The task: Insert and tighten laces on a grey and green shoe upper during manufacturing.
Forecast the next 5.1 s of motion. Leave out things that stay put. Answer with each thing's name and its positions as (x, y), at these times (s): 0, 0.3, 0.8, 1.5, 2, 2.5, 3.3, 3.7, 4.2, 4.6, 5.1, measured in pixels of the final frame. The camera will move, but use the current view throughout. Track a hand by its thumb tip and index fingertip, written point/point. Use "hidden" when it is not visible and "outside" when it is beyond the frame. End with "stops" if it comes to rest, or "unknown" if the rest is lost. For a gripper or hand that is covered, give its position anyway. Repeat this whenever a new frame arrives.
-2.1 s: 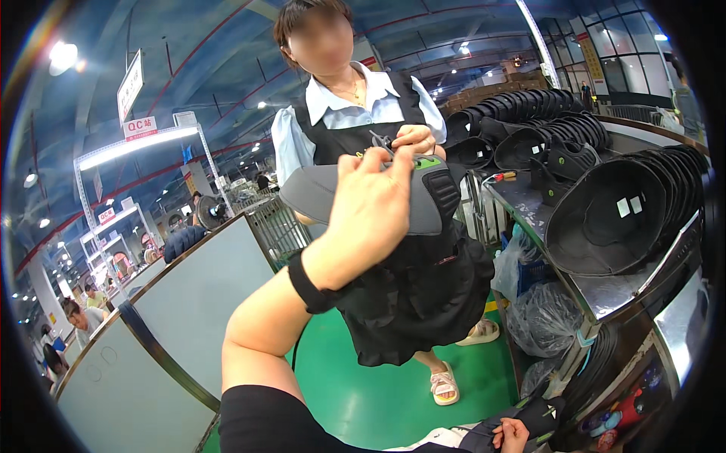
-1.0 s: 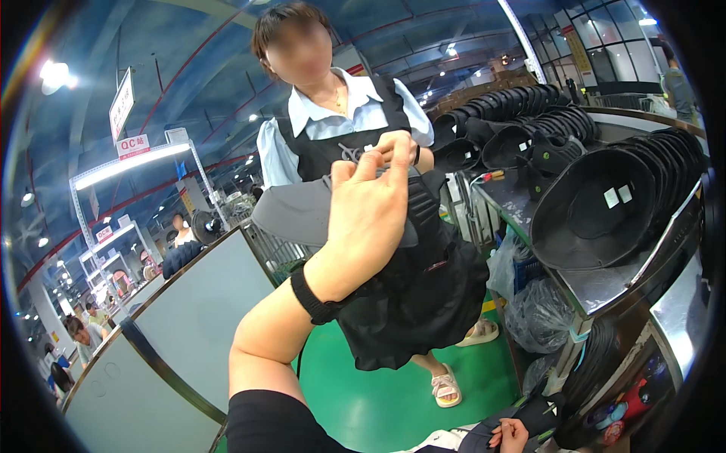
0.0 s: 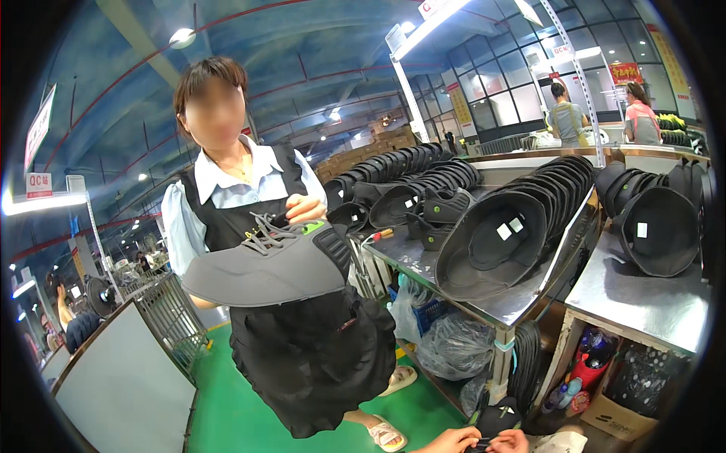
grey and green shoe upper: (498, 425) (494, 428) (497, 426) (494, 426) (490, 428) (493, 428) (499, 428) (485, 446) (486, 441) (481, 446) (482, 446)
left hand: (476, 442)/(480, 440) (468, 433)/(467, 435) (469, 435)/(467, 438) (468, 438)/(467, 441) (463, 435)/(463, 435) outside (516, 438)/(522, 436) (468, 444)/(464, 447) (470, 424)/(470, 428) (458, 446)/(454, 451) (456, 448)/(453, 451)
right hand: (498, 442)/(501, 434) (526, 430)/(523, 425) (520, 434)/(517, 433) (524, 433)/(526, 429) (516, 434)/(514, 437) outside (503, 447)/(502, 449) (509, 447)/(507, 449) (510, 445)/(507, 447) outside outside

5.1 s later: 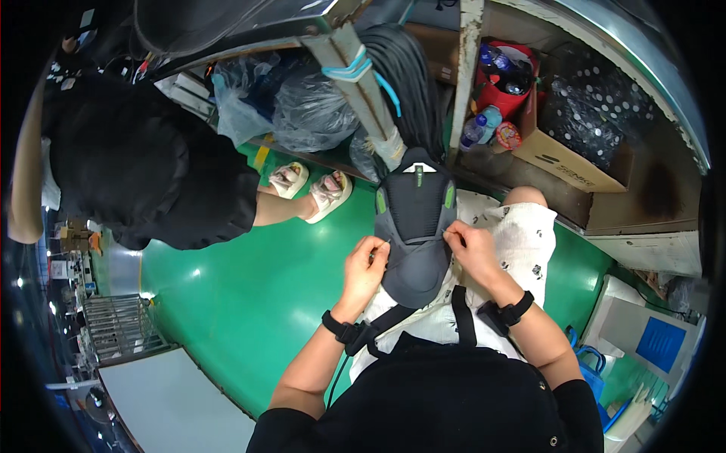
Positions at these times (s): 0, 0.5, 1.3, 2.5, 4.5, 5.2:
grey and green shoe upper: (416, 230) (419, 233) (414, 225) (405, 183) (417, 217) (416, 224)
left hand: (386, 246)/(385, 251) (392, 236)/(390, 237) (389, 234)/(393, 220) (380, 201)/(380, 200) (416, 189)/(413, 196) (410, 193)/(407, 198)
right hand: (447, 235)/(451, 237) (455, 231)/(452, 225) (448, 227)/(440, 217) (407, 241)/(410, 230) (535, 217)/(529, 203) (422, 238)/(431, 226)

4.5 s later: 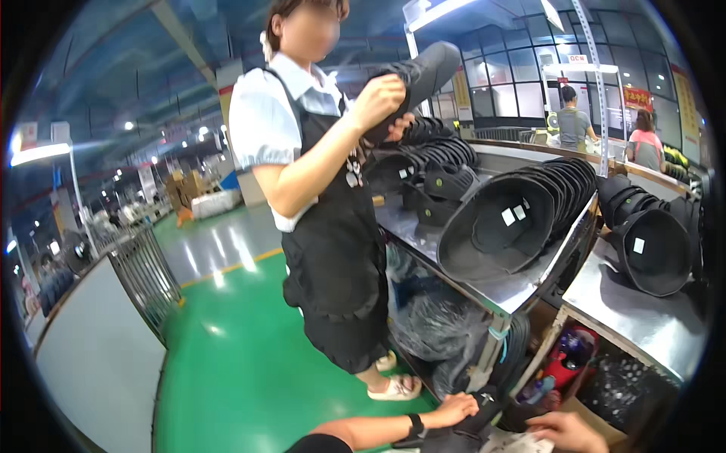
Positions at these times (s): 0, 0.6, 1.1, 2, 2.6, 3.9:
grey shoelace: hidden (457, 434) (460, 432) (464, 427) (468, 422) (463, 431)
left hand: (479, 408)/(474, 411) (475, 408)/(470, 411) (476, 407)/(473, 411) (492, 390)/(491, 391) (438, 383)/(440, 390) (446, 416)/(443, 417)
right hand: (544, 431)/(544, 424) (461, 439)/(471, 434) (474, 430)/(475, 430) (469, 417)/(470, 417) (552, 417)/(551, 410) (494, 436)/(497, 431)

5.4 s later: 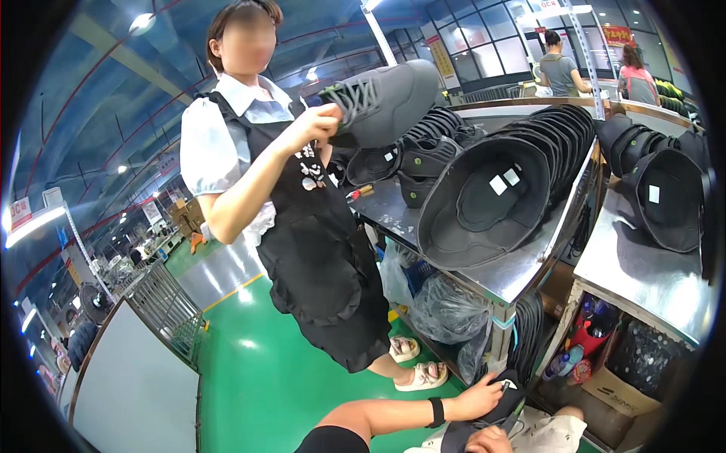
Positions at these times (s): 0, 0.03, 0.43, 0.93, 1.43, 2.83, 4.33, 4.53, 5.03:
left hand: (492, 407)/(491, 402) (491, 411)/(489, 407) (488, 403)/(486, 398) (495, 399)/(491, 397) (485, 404)/(489, 398) (510, 387)/(507, 384) (482, 408)/(486, 402) (490, 416)/(492, 406) (493, 399)/(489, 396)
right hand: (471, 449)/(471, 451) (478, 444)/(477, 446) (514, 422)/(512, 419) (515, 428)/(513, 428) (512, 429)/(510, 426) (508, 403)/(508, 400) (504, 409)/(506, 406) stops

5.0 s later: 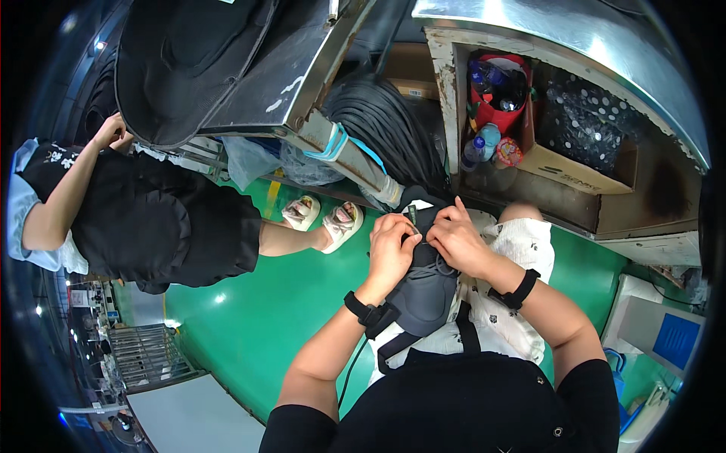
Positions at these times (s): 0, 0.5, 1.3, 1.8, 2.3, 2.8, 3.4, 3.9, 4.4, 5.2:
grey and green shoe upper: (422, 264) (423, 265) (430, 261) (433, 272) (412, 268) (422, 267) (430, 274) (430, 250) (411, 267) (420, 263)
grey shoelace: (424, 271) (427, 269) (434, 268) (424, 267) (414, 266) (428, 268) (441, 266) (446, 253) (413, 260) (424, 264)
left hand: (416, 238)/(408, 238) (404, 260)/(404, 251) (424, 246)/(421, 238) (395, 252)/(400, 246) (297, 270)/(301, 270) (417, 266)/(415, 263) (425, 268)/(426, 266) (428, 255)/(427, 255) (390, 271)/(386, 266) (401, 265)/(403, 264)
right hand: (435, 243)/(434, 241) (430, 243)/(426, 235) (437, 241)/(434, 230) (483, 232)/(474, 232) (553, 212)/(545, 210) (446, 274)/(447, 270) (449, 271)/(461, 279) (457, 260)/(460, 270) (440, 279)/(442, 268) (514, 227)/(504, 226)

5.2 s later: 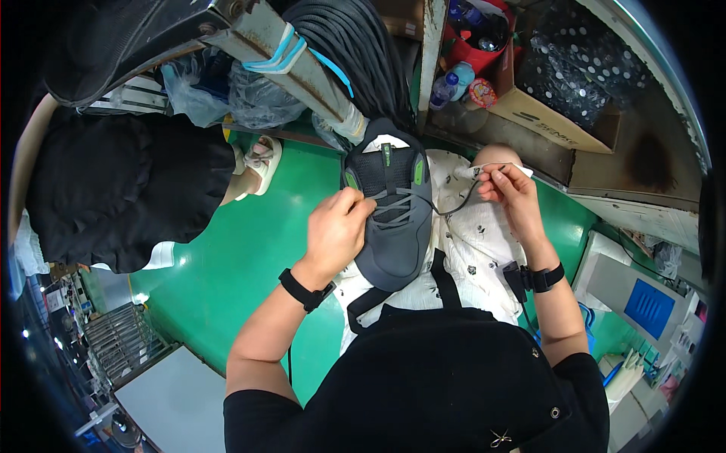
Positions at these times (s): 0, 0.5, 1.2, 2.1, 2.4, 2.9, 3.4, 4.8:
left hand: (369, 211)/(371, 210) (370, 203)/(358, 203) (373, 233)/(375, 228) (379, 238)/(376, 227) (383, 228)/(381, 226) (379, 223)/(368, 228) (371, 232)/(366, 215) (166, 237)/(167, 239)
right hand: (496, 172)/(484, 170) (614, 191)/(609, 190) (417, 202)/(417, 194) (415, 208)/(417, 202) (415, 209)/(418, 202) (405, 206)/(411, 199) (430, 203)/(440, 196) (407, 193)/(414, 194)

